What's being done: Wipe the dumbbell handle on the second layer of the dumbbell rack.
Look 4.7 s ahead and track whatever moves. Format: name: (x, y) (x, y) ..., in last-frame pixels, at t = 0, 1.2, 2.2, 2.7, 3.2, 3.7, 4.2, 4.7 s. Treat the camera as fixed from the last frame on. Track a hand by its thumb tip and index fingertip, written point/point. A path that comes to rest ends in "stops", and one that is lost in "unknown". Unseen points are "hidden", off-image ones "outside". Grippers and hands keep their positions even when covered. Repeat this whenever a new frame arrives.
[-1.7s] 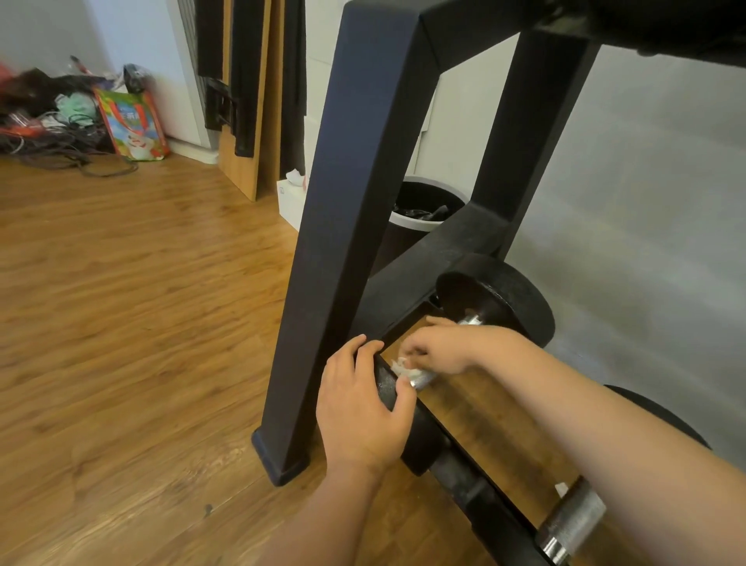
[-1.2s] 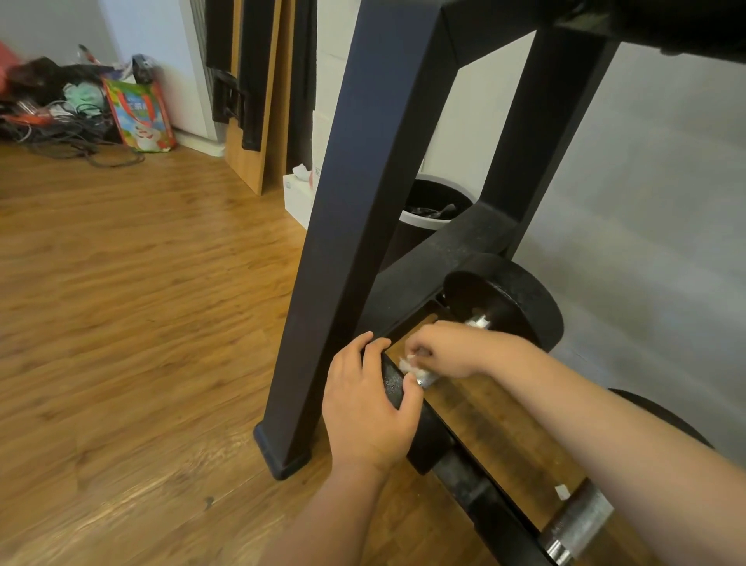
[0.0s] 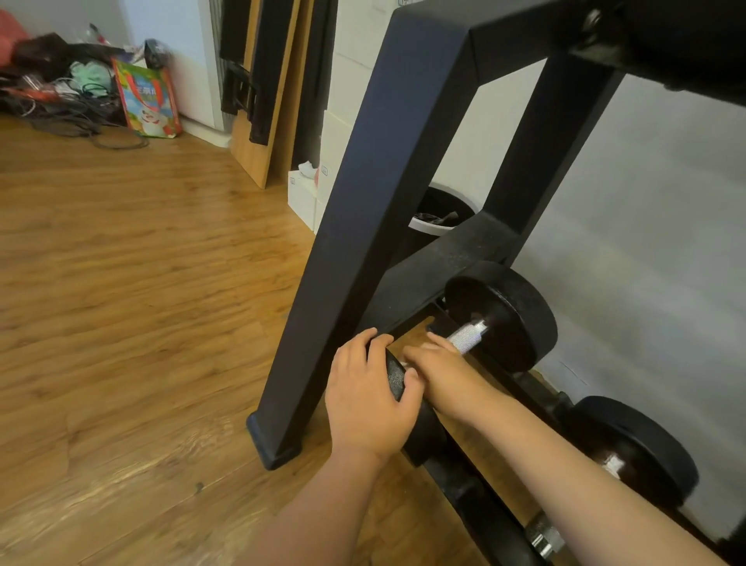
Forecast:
crumpled white wipe: hidden (417, 356) (462, 318) (469, 318) (446, 339) (436, 378) (529, 527) (536, 533)
left hand: (414, 366)/(394, 333) (413, 346)/(420, 353) (464, 317)/(458, 337) (478, 318)/(471, 322) (455, 348)/(439, 342) (423, 379)/(427, 377) (519, 529)/(528, 498) (504, 525)/(518, 495)
right hand: (402, 367)/(395, 363) (448, 388)/(437, 384) (437, 390)/(428, 388) (441, 391)/(428, 388) (443, 389)/(432, 386) (430, 403)/(428, 403) outside outside/(596, 545)

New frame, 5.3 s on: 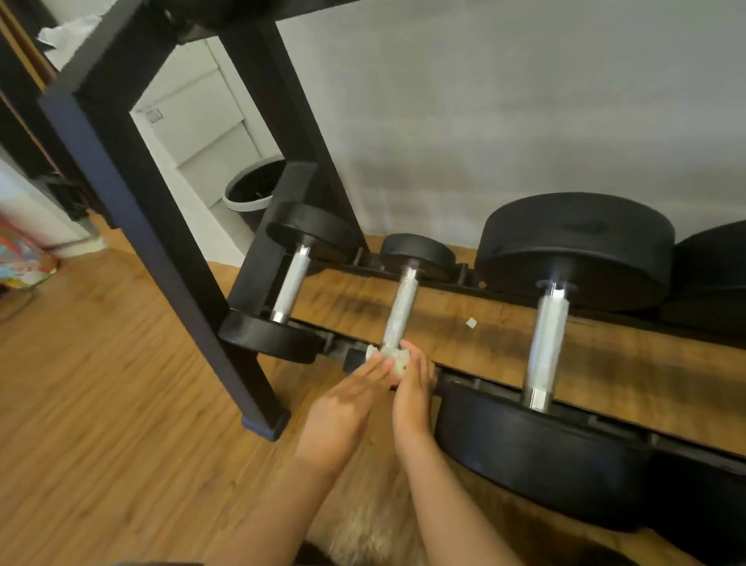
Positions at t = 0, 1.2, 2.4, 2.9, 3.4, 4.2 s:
crumpled white wipe: (390, 357) (381, 245) (391, 289) (396, 275) (391, 273) (392, 280)
left hand: (370, 398)/(390, 367) (371, 259)/(377, 241) (387, 297)/(400, 287) (409, 275)/(418, 283) (406, 272)/(407, 275) (401, 280)/(404, 283)
right hand: (411, 354)/(397, 340) (396, 349)/(400, 323) stops

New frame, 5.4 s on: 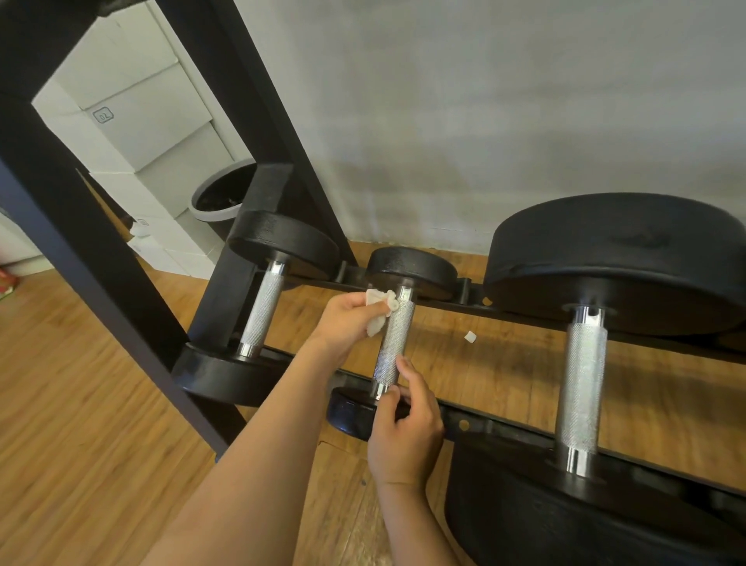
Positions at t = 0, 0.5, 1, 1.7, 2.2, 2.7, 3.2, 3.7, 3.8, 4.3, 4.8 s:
crumpled white wipe: (380, 307) (375, 323) (381, 305) (375, 333) (377, 358) (371, 375) (375, 345) (375, 352) (370, 373) (372, 344) (388, 305)
left hand: (391, 305)/(397, 304) (386, 322)/(392, 319) (389, 308)/(396, 309) (379, 334)/(380, 339) (377, 361)/(367, 369) (368, 385)/(364, 381) (376, 362)/(372, 361) (375, 364)/(372, 361) (369, 387)/(367, 381) (378, 351)/(380, 352) (389, 309)/(391, 313)

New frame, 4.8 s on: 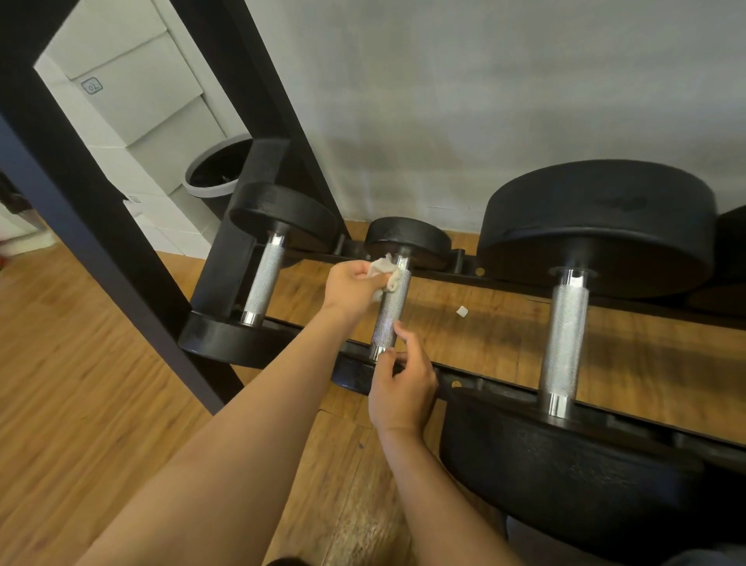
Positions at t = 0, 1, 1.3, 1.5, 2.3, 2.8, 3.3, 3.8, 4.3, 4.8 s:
crumpled white wipe: (386, 274) (406, 265) (398, 268) (396, 282) (393, 276) (387, 300) (395, 272) (378, 337) stops
left hand: (387, 278)/(389, 282) (401, 258)/(402, 266) (398, 264)/(397, 274) (397, 278)/(395, 291) (396, 271)/(389, 282) (394, 296)/(379, 307) (396, 269)/(390, 279) (380, 334)/(368, 336) (377, 351)/(368, 352) (369, 350)/(378, 358)
right hand: (390, 350)/(388, 324) (390, 347)/(390, 323) (389, 348)/(388, 324) (386, 348)/(390, 325) (387, 345)/(387, 322) (394, 345)/(390, 323) (405, 348)/(392, 325) (414, 353)/(403, 331) (412, 349)/(402, 334) (372, 342)/(381, 331)

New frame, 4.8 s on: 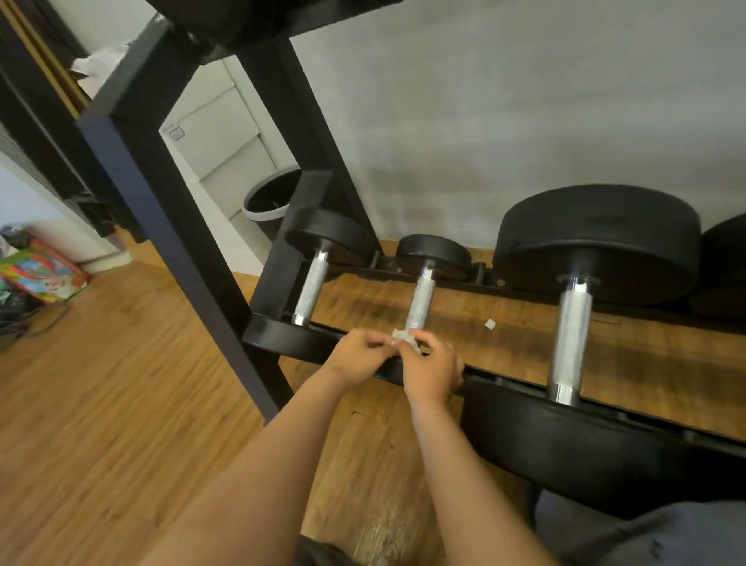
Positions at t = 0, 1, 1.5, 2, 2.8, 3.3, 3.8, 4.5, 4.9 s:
crumpled white wipe: (404, 340) (406, 348) (412, 351) (418, 353) (417, 346) (424, 320) (417, 344) (422, 320) (417, 330)
left hand: (397, 347)/(405, 354) (370, 342)/(381, 337) (377, 331)/(391, 343) (389, 330)/(391, 346) (385, 329)/(391, 344) (385, 328)/(392, 342) (385, 329)/(391, 344) (381, 328)/(392, 341) (387, 327)/(394, 341)
right hand: (400, 340)/(408, 332) (404, 353)/(402, 351) (390, 345)/(416, 359) (420, 355)/(417, 341) (405, 358)/(418, 348) (418, 323)/(429, 312) (405, 351)/(410, 345) (410, 324)/(418, 315) (408, 334)/(414, 328)

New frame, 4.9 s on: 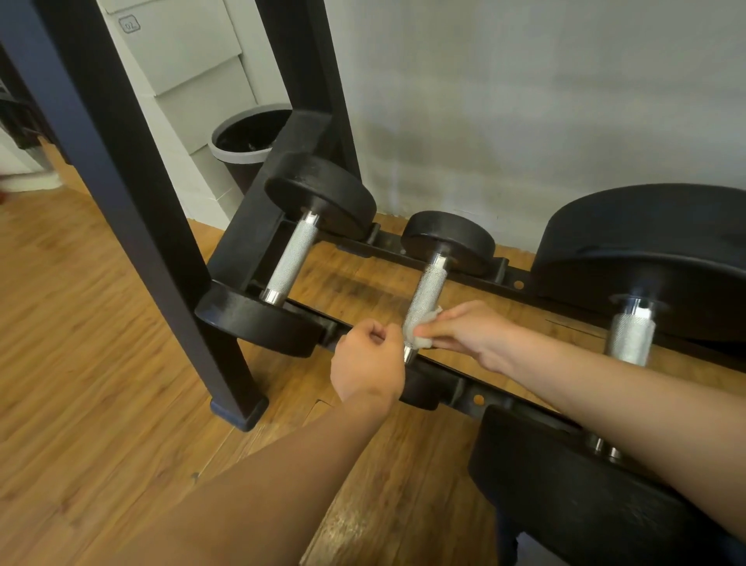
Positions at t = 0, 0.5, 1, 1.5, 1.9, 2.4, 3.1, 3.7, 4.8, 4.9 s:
crumpled white wipe: (422, 330) (438, 292) (439, 269) (442, 290) (440, 283) (423, 350) (587, 355) outside outside outside
left hand: (388, 323)/(394, 341) (386, 324)/(392, 343) (386, 325)/(393, 342) (383, 327)/(390, 343) (381, 326)/(390, 343) (377, 322)/(389, 342) (494, 365)/(508, 371) (634, 405)/(640, 405) (649, 435)/(663, 471) (657, 433)/(668, 474)
right hand: (412, 336)/(417, 328) (427, 295)/(439, 287) (431, 259)/(443, 268) (431, 289)/(436, 287) (427, 276)/(432, 283) (405, 347)/(416, 348) (582, 352)/(575, 352) outside outside outside

